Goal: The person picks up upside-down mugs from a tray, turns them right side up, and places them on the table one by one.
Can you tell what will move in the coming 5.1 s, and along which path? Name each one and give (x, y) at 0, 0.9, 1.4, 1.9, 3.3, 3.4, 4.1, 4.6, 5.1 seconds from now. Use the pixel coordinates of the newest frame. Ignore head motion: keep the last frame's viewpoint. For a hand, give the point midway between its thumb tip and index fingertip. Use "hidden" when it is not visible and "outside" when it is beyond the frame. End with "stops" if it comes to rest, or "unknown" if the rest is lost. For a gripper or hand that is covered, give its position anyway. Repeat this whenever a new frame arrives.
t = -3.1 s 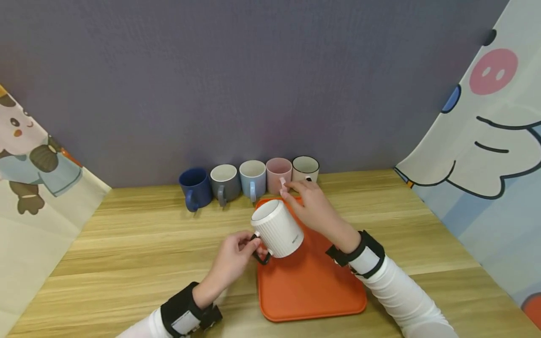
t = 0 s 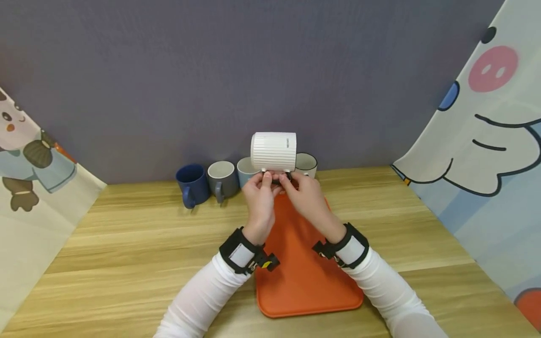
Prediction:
white ribbed mug with black rim and handle: (274, 152) (273, 151) (272, 153) (278, 150) (322, 144) (325, 144) (338, 150) (339, 154) (337, 159)
left hand: (275, 172) (279, 177) (281, 179) (285, 178) (263, 197) (260, 198) (246, 198) (235, 196) (226, 198)
right hand: (284, 181) (285, 173) (288, 173) (294, 168) (330, 157) (332, 157) (345, 158) (345, 162) (343, 167)

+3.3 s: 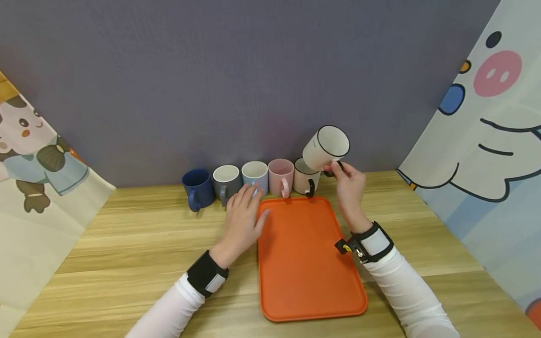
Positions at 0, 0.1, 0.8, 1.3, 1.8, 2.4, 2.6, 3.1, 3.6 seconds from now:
white ribbed mug with black rim and handle: (325, 148) (329, 149) (342, 154) (343, 159) (341, 163) (336, 171) (336, 172) stops
left hand: (267, 201) (264, 202) (250, 201) (239, 200) (230, 202) (220, 204) stops
right hand: (334, 161) (336, 161) (349, 162) (349, 166) (347, 171) (342, 177) (342, 178) (341, 181) (342, 183)

